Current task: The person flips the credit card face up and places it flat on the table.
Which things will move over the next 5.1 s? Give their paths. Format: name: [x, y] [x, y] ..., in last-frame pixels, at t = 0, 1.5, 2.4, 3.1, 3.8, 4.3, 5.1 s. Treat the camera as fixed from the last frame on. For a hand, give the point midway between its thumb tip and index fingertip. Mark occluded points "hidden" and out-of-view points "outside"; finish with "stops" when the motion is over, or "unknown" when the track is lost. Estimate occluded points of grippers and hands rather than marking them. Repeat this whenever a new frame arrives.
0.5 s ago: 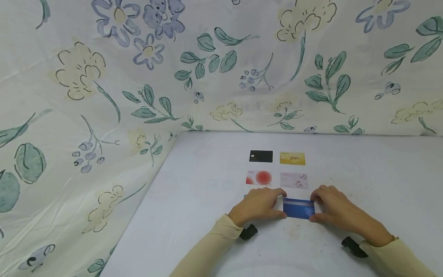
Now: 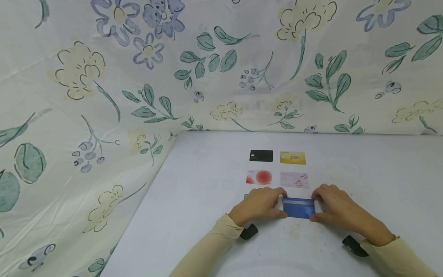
left hand: [274, 205] [272, 205] [278, 201] [284, 200] [287, 200] stops
right hand: [298, 208] [297, 209] [296, 205] [296, 201] [294, 201] [291, 201] [289, 201]

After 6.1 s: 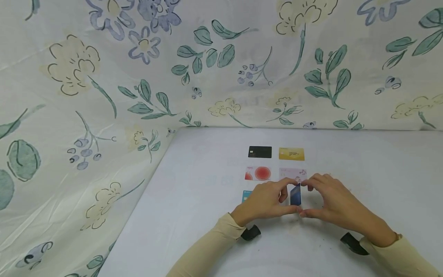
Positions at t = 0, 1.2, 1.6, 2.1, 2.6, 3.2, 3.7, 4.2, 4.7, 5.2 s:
left hand: [286, 196] [288, 198] [288, 198] [284, 193] [280, 190] [276, 188] [273, 189] [271, 193] [270, 195] [270, 197]

